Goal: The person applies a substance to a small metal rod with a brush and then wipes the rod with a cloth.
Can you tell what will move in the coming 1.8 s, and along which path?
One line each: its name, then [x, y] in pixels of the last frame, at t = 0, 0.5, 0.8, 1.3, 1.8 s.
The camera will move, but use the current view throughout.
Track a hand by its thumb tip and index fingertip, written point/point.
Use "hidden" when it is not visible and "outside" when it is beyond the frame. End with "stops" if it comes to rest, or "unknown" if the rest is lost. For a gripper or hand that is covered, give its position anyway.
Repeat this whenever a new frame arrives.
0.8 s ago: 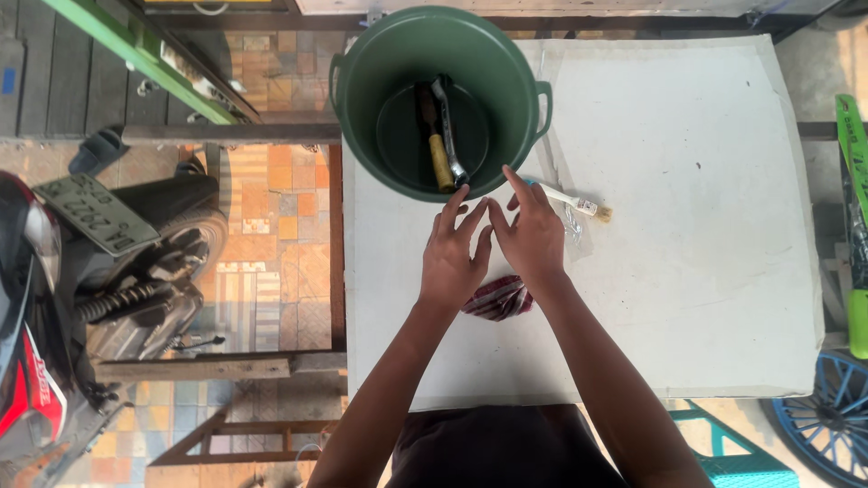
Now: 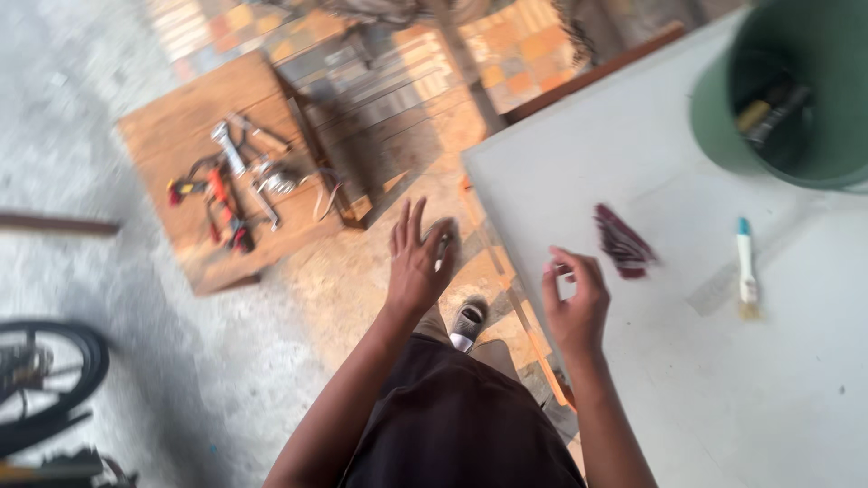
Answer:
left hand: [451, 246]/[449, 220] [303, 312]/[290, 291] [224, 316]/[214, 298] [206, 269]/[196, 255] [207, 267]/[203, 253]
right hand: [547, 267]/[550, 250] [401, 327]/[406, 289] [320, 315]/[328, 277] [258, 288]/[263, 254] [247, 269]/[256, 242]

